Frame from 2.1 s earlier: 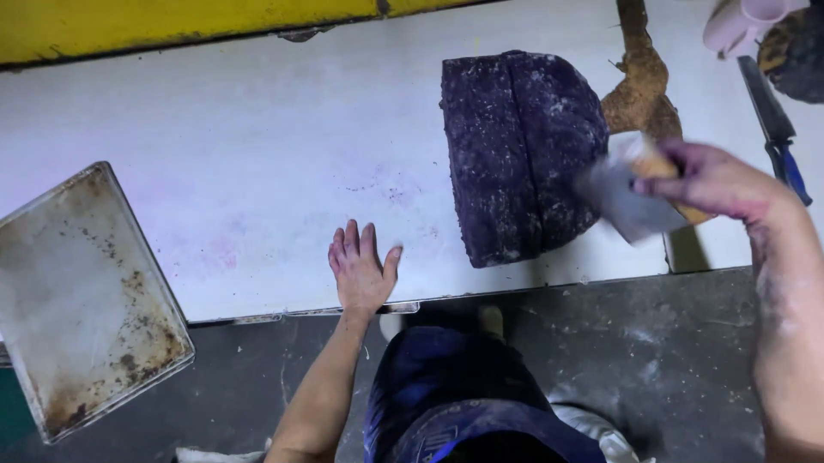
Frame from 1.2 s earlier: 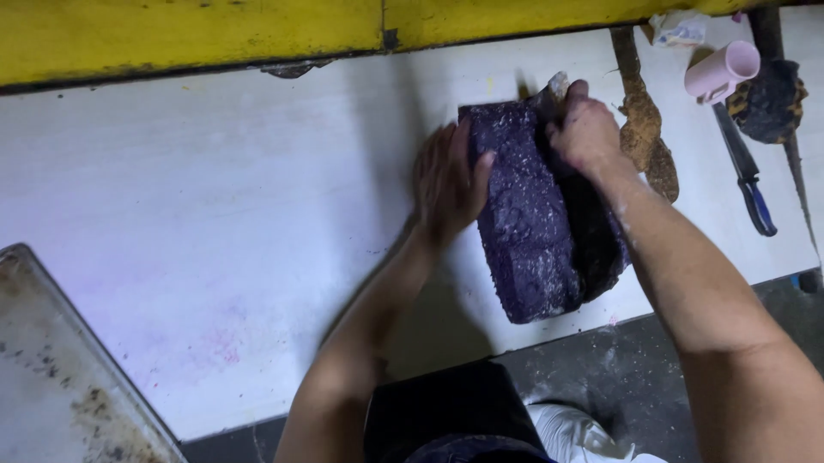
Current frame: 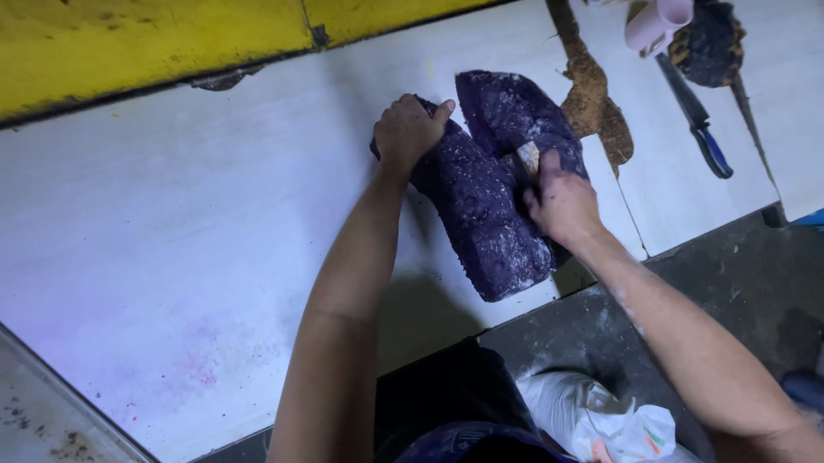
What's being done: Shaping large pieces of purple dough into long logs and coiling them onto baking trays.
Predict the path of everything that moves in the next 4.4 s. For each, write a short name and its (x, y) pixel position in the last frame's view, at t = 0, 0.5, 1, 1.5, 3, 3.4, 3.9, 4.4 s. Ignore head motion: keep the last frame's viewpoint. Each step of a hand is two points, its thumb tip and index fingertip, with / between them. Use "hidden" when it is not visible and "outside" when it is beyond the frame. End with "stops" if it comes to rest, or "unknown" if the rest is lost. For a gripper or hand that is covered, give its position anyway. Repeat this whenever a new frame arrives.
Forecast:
purple dough portion: (474, 206) (436, 210) (454, 229) (440, 262) (359, 267) (344, 198) (358, 263) (369, 299)
wooden-handled dough scraper: (525, 165) (451, 194) (530, 224) (584, 158) (598, 115) stops
left hand: (451, 102)/(411, 109) (407, 125)/(404, 101) (486, 180)/(458, 178) (451, 243)/(443, 234) (352, 314)/(317, 283) (315, 188)/(288, 171) (317, 258)/(286, 235) (357, 333)/(332, 298)
right hand: (528, 197)/(544, 174) (485, 233)/(483, 227) (535, 260)/(552, 243) (607, 205)/(634, 174) (373, 330)/(360, 275) (354, 215)/(352, 171) (382, 279)/(366, 232) (406, 312)/(402, 281)

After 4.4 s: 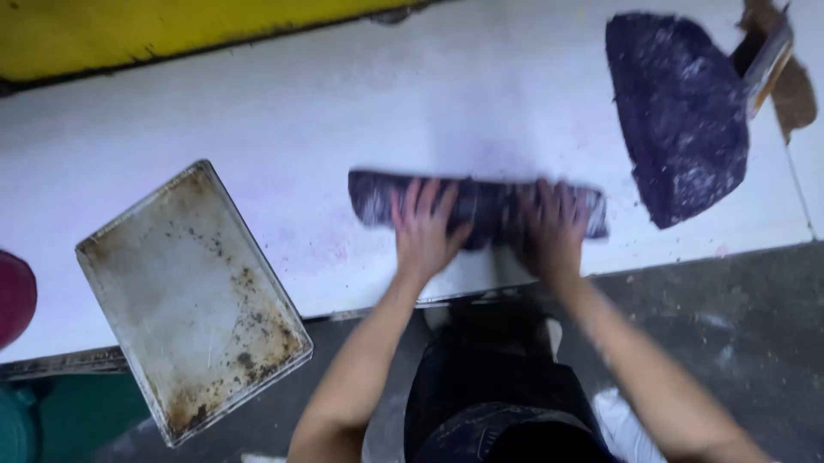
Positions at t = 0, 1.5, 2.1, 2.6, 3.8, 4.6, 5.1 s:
purple dough portion: (479, 210) (467, 186) (469, 171) (471, 163) (450, 134) (440, 116) (435, 132)
left hand: (468, 224)/(454, 184) (537, 228)/(539, 154) (552, 143)/(541, 129) (499, 188)/(486, 128) (441, 211)/(407, 136) (419, 98)/(385, 61) (409, 116)/(389, 93)
right hand: (514, 220)/(518, 186) (584, 168)/(584, 153) (536, 129)/(543, 124) (500, 182)/(505, 138) (466, 172)/(459, 117) (455, 51)/(471, 19) (465, 142)/(478, 114)

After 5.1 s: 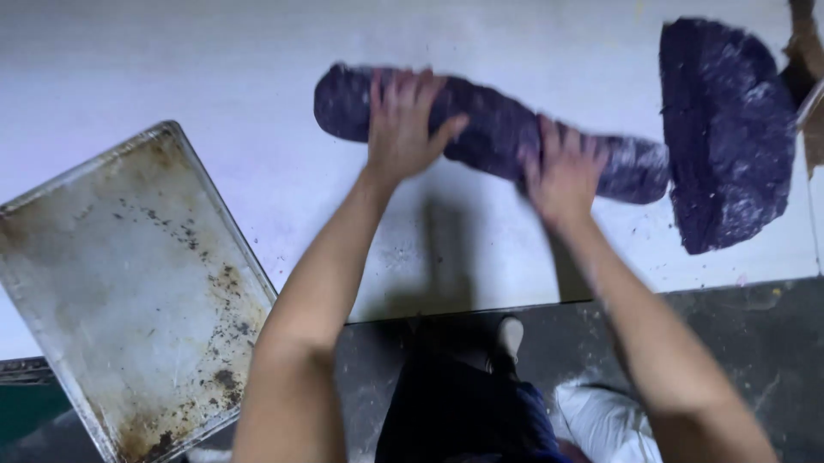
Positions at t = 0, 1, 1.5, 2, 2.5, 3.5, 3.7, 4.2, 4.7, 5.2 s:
purple dough portion: (492, 131) (488, 223) (483, 289) (489, 253) (508, 252) (509, 255) (505, 219) (487, 217) (492, 215) (480, 216)
left hand: (467, 109)/(444, 75) (484, 192)/(457, 186) (488, 351)/(502, 244) (503, 304)/(511, 227) (551, 277)/(552, 213) (510, 284)/(507, 225) (523, 249)/(497, 201) (457, 243)/(438, 206) (413, 248)/(379, 195) (356, 249)/(324, 195)
right hand: (525, 147)/(542, 116) (554, 233)/(570, 191) (572, 355)/(577, 261) (620, 304)/(610, 243) (625, 288)/(620, 221) (559, 307)/(560, 251) (536, 261)/(541, 199) (488, 255)/(489, 192) (444, 245)/(434, 188) (403, 254)/(382, 192)

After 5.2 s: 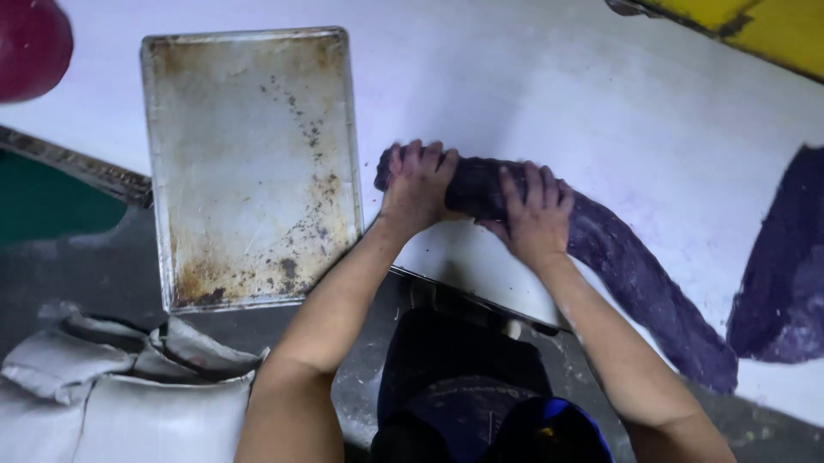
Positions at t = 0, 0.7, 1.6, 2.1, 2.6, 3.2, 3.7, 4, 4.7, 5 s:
purple dough portion: (582, 229) (565, 205) (573, 212) (589, 207) (597, 182) (612, 190) (607, 194) (651, 221) (639, 218) (613, 186)
left hand: (455, 210)/(456, 152) (454, 132)/(434, 120) (451, 134)/(435, 92) (500, 99)/(485, 50) (561, 116)/(537, 107) (611, 238)/(637, 176) (661, 288)/(691, 242) (650, 330)/(738, 286) (620, 260)/(675, 201) (606, 252)/(654, 169)
right hand: (490, 233)/(503, 172) (447, 184)/(457, 125) (464, 194)/(496, 134) (503, 197)/(541, 131) (565, 214)/(614, 166) (621, 263)/(674, 226) (674, 321)/(716, 295) (670, 366)/(746, 335) (666, 332)/(726, 298) (656, 312)/(726, 283)

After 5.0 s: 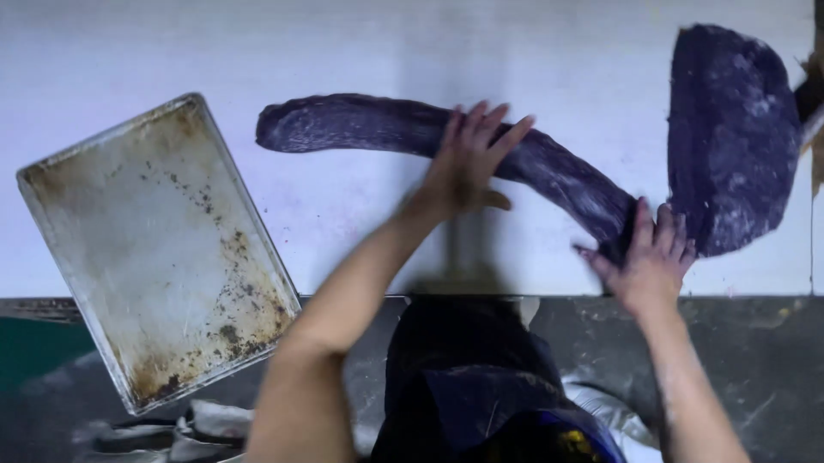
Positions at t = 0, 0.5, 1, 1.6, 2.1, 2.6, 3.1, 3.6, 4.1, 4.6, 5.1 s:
purple dough portion: (496, 145) (455, 146) (443, 126) (462, 107) (518, 147) (516, 154) (443, 159) (468, 144) (422, 235) (145, 278) (126, 256)
left hand: (513, 211)/(520, 117) (384, 174)/(366, 95) (340, 151)/(311, 75) (382, 124)/(383, 140) (466, 200)/(470, 119) (488, 337)/(446, 282) (398, 168)/(355, 162) (453, 212)/(383, 201) (375, 271)/(342, 243) (71, 283)/(54, 270) (77, 205)/(34, 195)
right hand: (581, 251)/(638, 198) (497, 203)/(534, 139) (411, 176)/(428, 118) (512, 181)/(544, 123) (602, 252)/(647, 197) (587, 254)/(568, 267) (540, 217)/(541, 203) (456, 61)/(457, 43) (457, 138)/(408, 173) (172, 228)/(187, 199) (112, 253)/(164, 204)

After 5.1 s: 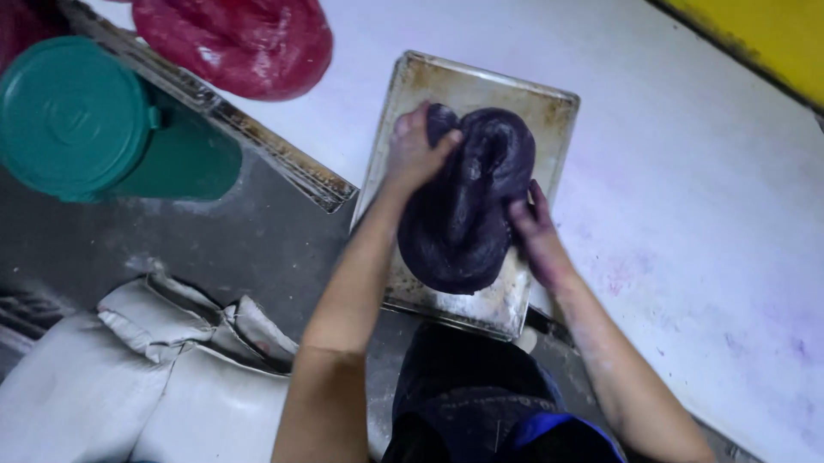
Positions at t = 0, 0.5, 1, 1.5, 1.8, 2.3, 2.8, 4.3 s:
purple dough portion: (467, 199) (474, 199) (456, 201) (542, 302) (616, 335) (587, 348) (613, 315) outside
stained metal baking tray: (466, 195) (453, 195) (451, 197) (534, 294) (604, 324) (577, 340) (604, 309) (629, 458)
stained metal baking tray: hidden hidden (482, 213) (594, 355) (676, 405) (646, 389) stops
left hand: (458, 134)/(420, 101) (508, 184)/(489, 123) (346, 209)/(337, 220) (445, 340)/(455, 335) (526, 394)/(520, 382) (477, 339)/(472, 337) (509, 321)/(506, 328) outside
right hand: (503, 203)/(538, 184) (526, 269)/(539, 255) (508, 316)/(500, 316) (619, 406)/(615, 409) (667, 431)/(672, 414) (627, 460)/(622, 455) (654, 401)/(645, 401) outside

